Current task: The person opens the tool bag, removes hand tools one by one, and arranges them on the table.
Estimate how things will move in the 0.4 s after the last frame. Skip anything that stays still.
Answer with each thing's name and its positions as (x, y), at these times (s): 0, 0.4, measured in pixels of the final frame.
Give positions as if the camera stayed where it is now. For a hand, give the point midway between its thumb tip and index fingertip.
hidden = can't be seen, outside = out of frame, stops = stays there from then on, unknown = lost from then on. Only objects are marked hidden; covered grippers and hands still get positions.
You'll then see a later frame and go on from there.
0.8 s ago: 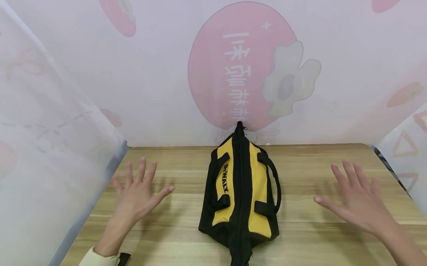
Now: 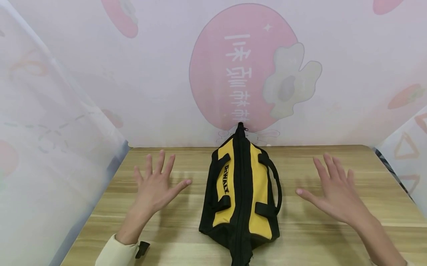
left hand: (174, 166) (183, 162)
right hand: (297, 172) (289, 166)

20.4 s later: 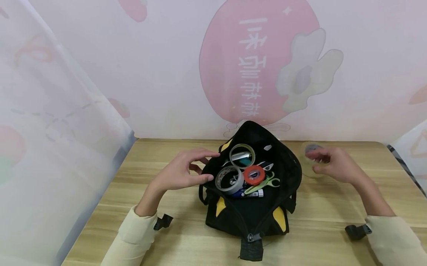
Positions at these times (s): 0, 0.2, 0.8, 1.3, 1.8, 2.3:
right hand: (300, 162) (299, 164) (300, 165) (298, 161) (295, 145) (282, 143)

